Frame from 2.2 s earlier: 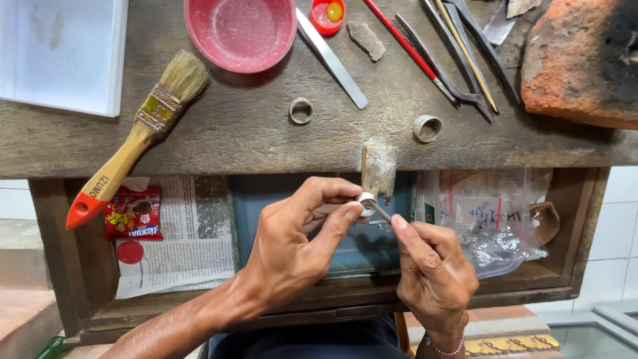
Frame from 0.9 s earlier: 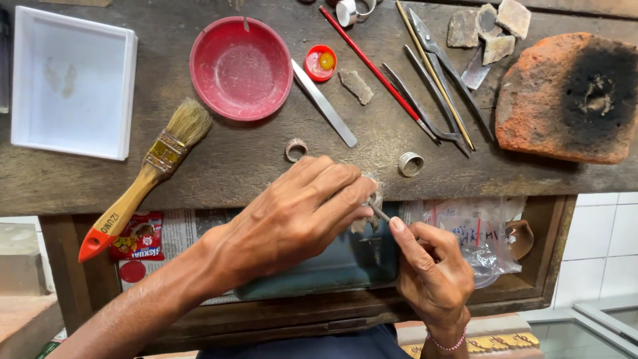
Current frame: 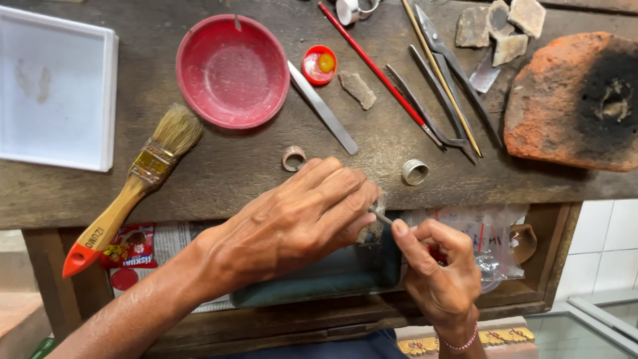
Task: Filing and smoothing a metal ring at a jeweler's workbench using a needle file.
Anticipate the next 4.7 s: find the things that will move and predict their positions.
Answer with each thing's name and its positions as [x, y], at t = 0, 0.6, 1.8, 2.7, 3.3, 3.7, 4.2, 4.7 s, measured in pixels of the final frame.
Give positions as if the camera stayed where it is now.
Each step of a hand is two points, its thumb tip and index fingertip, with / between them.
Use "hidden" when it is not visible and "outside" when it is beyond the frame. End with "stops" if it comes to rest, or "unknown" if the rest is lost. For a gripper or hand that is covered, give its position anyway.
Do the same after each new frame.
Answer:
right hand: [419, 237]/[401, 227] [420, 231]/[402, 223] [421, 229]/[403, 222] [426, 224]/[404, 218] [415, 224]/[401, 217] [412, 235]/[401, 226] [421, 234]/[402, 226] [404, 225]/[397, 219]

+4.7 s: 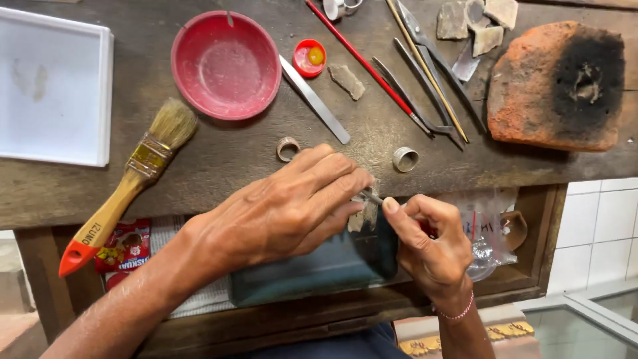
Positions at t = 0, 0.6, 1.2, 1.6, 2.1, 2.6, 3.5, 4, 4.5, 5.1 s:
silver metal ring: [362, 196] [363, 196] [360, 196] [360, 195] [360, 195] [362, 196] [361, 195] [383, 238] [381, 233] [381, 232]
metal needle file: [375, 198] [375, 197] [381, 200] [379, 196] [380, 205] [375, 201] [405, 205] [411, 236] [407, 234] [404, 232]
left hand: [361, 205]/[367, 185] [364, 205]/[369, 185] [360, 205]/[367, 183] [356, 206]/[366, 185] [357, 202]/[364, 187] [361, 202]/[364, 188] [359, 203]/[368, 184] [375, 260]/[388, 221] [381, 257]/[390, 223] [381, 259]/[390, 220]
right hand: [398, 213]/[391, 205] [402, 214]/[395, 205] [420, 216]/[399, 209] [417, 209]/[395, 202] [416, 217]/[399, 212] [400, 218]/[392, 208] [421, 223]/[421, 204] [394, 249]/[401, 233] [391, 241]/[399, 231] [390, 241]/[398, 230]

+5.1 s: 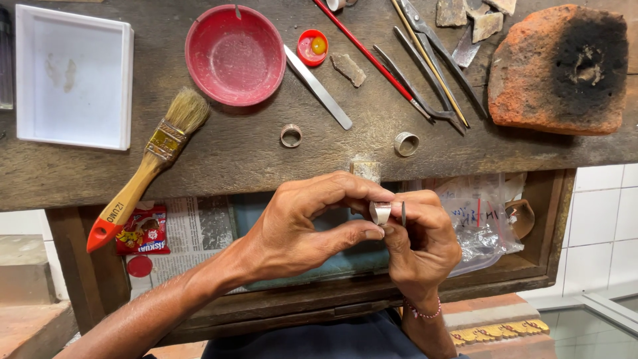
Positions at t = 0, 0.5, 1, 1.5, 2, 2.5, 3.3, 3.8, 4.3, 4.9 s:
silver metal ring: [380, 212] [371, 216] [381, 213] [379, 218] [381, 219] [377, 215] [378, 213] [355, 167] stops
metal needle file: [404, 214] [394, 217] [391, 225] [394, 223] [384, 233] [419, 196] [397, 202] [400, 188] [375, 180] [374, 185]
left hand: [379, 234]/[387, 198] [384, 239]/[382, 205] [372, 233]/[388, 193] [374, 235]/[386, 198] [389, 245]/[391, 206] [378, 237]/[389, 201] [379, 235]/[390, 200] [354, 175]/[371, 145] [356, 177]/[371, 145] [359, 173]/[357, 156]
right hand: [390, 222]/[398, 213] [390, 225]/[388, 214] [380, 224]/[399, 213] [394, 220]/[394, 210] [380, 240]/[395, 227] [406, 211]/[405, 196] [396, 216]/[395, 203] [409, 205]/[409, 185] [394, 205]/[390, 189] [407, 210]/[388, 193]

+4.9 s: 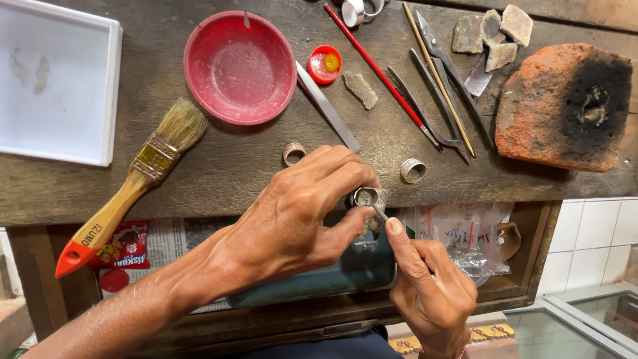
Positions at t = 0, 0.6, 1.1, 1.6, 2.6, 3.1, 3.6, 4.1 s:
metal needle file: [380, 213] [375, 205] [378, 204] [383, 210] [378, 199] [383, 204] [380, 204] [376, 198]
left hand: [370, 207]/[371, 190] [365, 207]/[361, 201] [362, 207]/[354, 204] [362, 207]/[356, 201] stops
right hand: [412, 241]/[394, 224] [418, 230]/[391, 215] [433, 228]/[395, 213] [437, 230]/[400, 219] [431, 218]/[392, 205] [438, 220]/[399, 212] [437, 220]/[399, 212] [423, 218]/[393, 208]

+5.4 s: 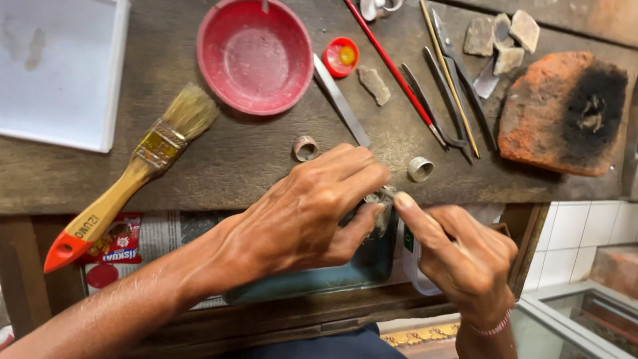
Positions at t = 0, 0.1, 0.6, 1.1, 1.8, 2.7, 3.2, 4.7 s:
right hand: [441, 210]/[402, 200] [437, 212]/[404, 199] [435, 204]/[401, 197] [443, 219]/[406, 209] [432, 216]/[400, 202] [432, 225]/[404, 210] [429, 220]/[403, 204] [438, 232]/[407, 216]

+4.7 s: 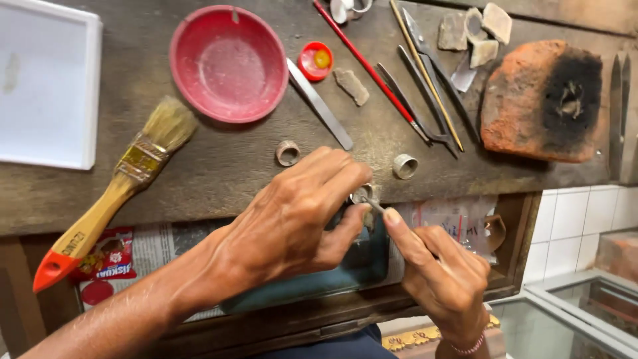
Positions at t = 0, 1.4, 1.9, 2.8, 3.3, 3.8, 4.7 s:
silver metal ring: [360, 194] [361, 195] [360, 195] [362, 195] [359, 195] [362, 195] [377, 217]
metal needle file: [376, 205] [376, 194] [376, 192] [376, 190] [376, 200] [380, 208] [406, 223]
left hand: [362, 206]/[362, 192] [359, 206]/[355, 199] [360, 202]/[356, 198] [363, 206]/[358, 196] [359, 204]/[354, 197] [366, 206]/[358, 197] [383, 229]/[378, 208]
right hand: [425, 230]/[392, 216] [420, 216]/[390, 201] [425, 208]/[391, 200] [425, 210]/[392, 200] [423, 223]/[392, 209] [422, 230]/[394, 218] [397, 236]/[399, 216]

